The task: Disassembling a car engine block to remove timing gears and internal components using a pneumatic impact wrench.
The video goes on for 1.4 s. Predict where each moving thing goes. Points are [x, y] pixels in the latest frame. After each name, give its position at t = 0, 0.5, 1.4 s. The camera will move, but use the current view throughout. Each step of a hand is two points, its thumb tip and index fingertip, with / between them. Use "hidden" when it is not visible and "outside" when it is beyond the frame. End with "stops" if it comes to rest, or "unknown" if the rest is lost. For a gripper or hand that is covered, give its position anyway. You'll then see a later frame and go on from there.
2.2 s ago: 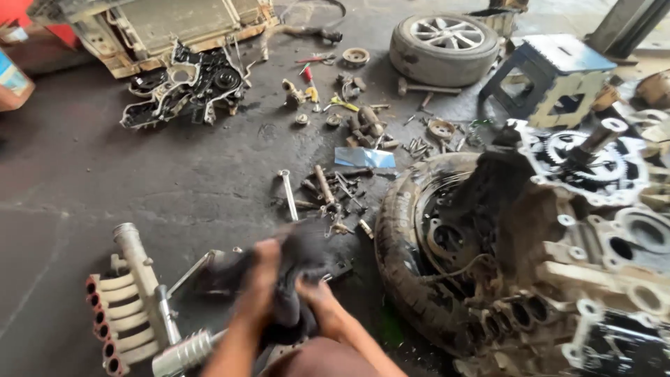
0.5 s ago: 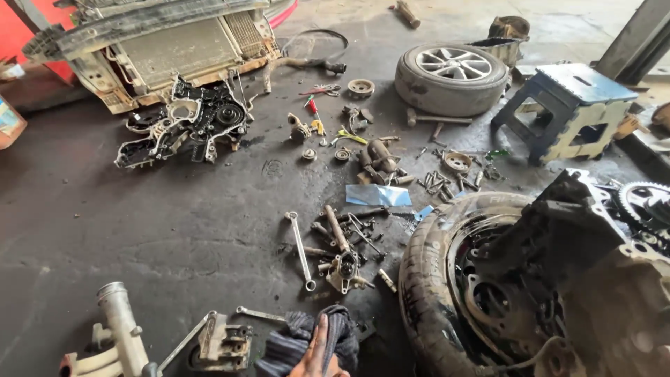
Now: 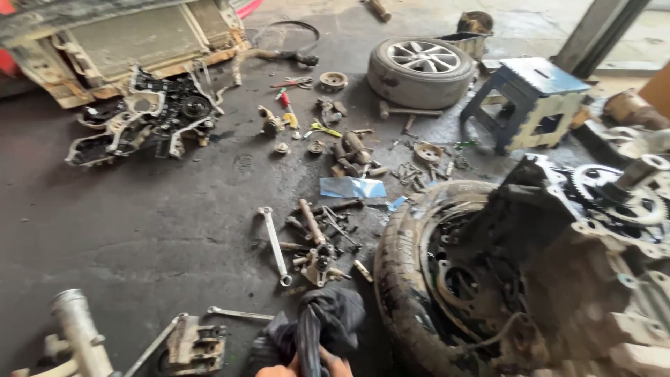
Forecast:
dark striped rag: [327, 327] [359, 317] [238, 316]

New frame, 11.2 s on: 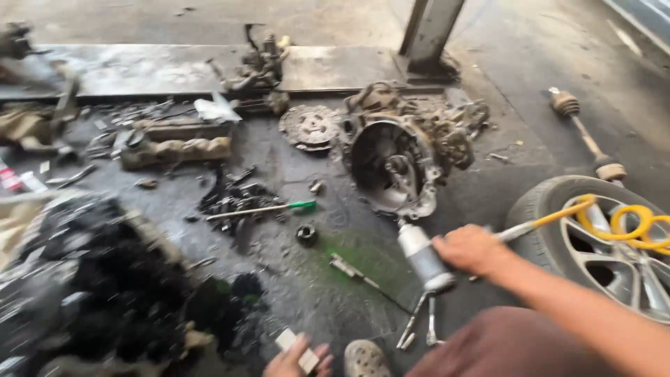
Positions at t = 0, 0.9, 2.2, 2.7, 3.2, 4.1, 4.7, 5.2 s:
pneumatic impact wrench with yellow hose: [427, 260] [332, 305] [292, 315] [297, 312] [317, 297] [299, 283] [308, 290] [307, 299]
long steel socket: hidden [237, 275] [134, 307] [143, 312] [175, 282] [152, 278] [184, 300] [184, 291]
right hand: [451, 255]/[447, 247] [383, 280]/[356, 270] [305, 262]/[277, 256] [316, 262]/[288, 256] [339, 249]/[300, 246] [314, 243]/[287, 236] [324, 247]/[295, 248] [325, 253]/[296, 250]

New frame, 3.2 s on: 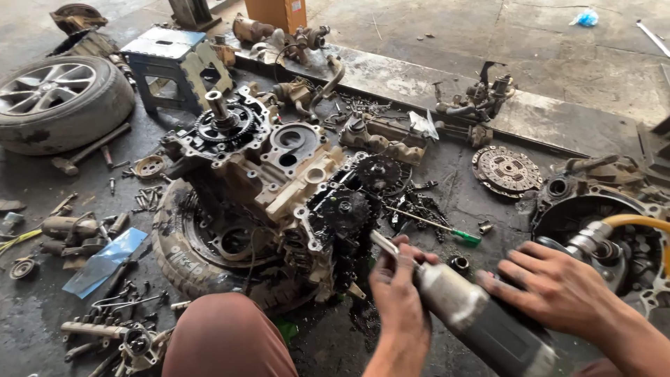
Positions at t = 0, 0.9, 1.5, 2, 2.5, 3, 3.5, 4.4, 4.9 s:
pneumatic impact wrench with yellow hose: [482, 319] [470, 299] [460, 310] [464, 317] [450, 309] [455, 312] [459, 329] [441, 323] [452, 329]
long steel socket: [383, 243] [374, 232] [363, 258] [378, 252] [369, 252] [373, 256] [369, 262] [355, 265] [367, 268]
left hand: [403, 245]/[410, 240] [391, 236]/[394, 224] [387, 254]/[392, 254] [384, 258]/[406, 262] [383, 257]/[388, 256] [384, 255]/[387, 251] [384, 267]/[393, 262] [363, 265]/[374, 262] [371, 269]/[383, 267]
right hand: [512, 294]/[477, 271] [488, 276]/[468, 257] [489, 285]/[462, 270] [490, 290]/[465, 273] [474, 281]/[452, 269] [474, 286]/[456, 272] [487, 302]/[463, 286] [464, 296]/[444, 280] [477, 301]/[453, 289]

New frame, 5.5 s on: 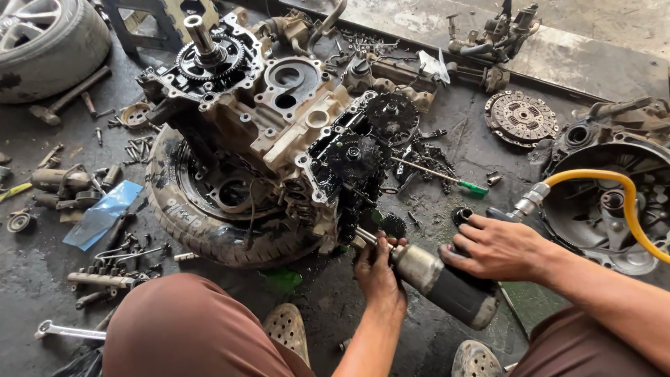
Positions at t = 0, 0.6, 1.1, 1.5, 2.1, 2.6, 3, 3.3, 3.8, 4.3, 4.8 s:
pneumatic impact wrench with yellow hose: [446, 285] [433, 283] [449, 284] [449, 272] [450, 269] [444, 285] [430, 277] [431, 276] [430, 272] [437, 278] [430, 288]
long steel socket: [366, 236] [360, 233] [373, 234] [376, 223] [377, 223] [379, 235] [367, 235] [370, 235] [368, 232] [373, 237] [365, 246]
left hand: [382, 237]/[386, 235] [372, 231]/[377, 230] [383, 232]/[389, 233] [387, 224]/[392, 220] [385, 221]/[390, 220] [390, 237]/[396, 231] [378, 235]/[384, 237] [381, 237]/[383, 232] [381, 230]/[385, 231] [384, 234]/[389, 235] [376, 247]/[383, 243]
right hand: [472, 257]/[447, 246] [454, 261]/[441, 246] [472, 261]/[454, 250] [473, 251]/[455, 239] [469, 246]/[456, 237] [467, 264]/[450, 250] [447, 255]/[433, 244] [452, 255]/[440, 246] [449, 253]/[435, 246] [456, 259]/[442, 252] [450, 267]/[434, 258]

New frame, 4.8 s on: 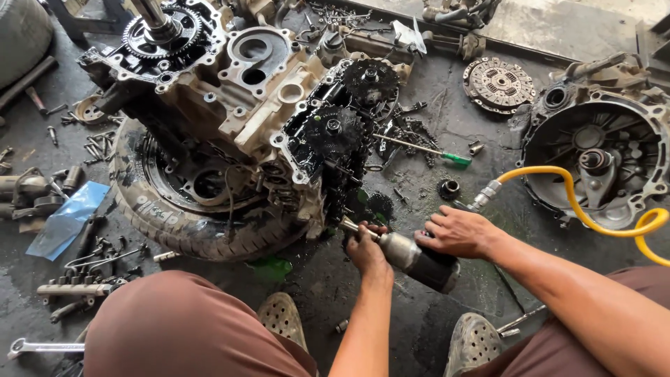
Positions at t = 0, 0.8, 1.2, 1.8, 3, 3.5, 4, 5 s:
pneumatic impact wrench with yellow hose: [419, 262] [413, 260] [415, 260] [419, 267] [423, 272] [418, 251] stops
long steel socket: [351, 225] [345, 222] [349, 222] [356, 230] [361, 235] [360, 218] [364, 220] [360, 215]
right hand: [438, 239]/[421, 232] [430, 238]/[420, 232] [433, 238]/[421, 231] [438, 247]/[424, 240] [440, 252]/[424, 243] [436, 231]/[422, 226] [438, 230]/[422, 225] [431, 228]/[426, 222]

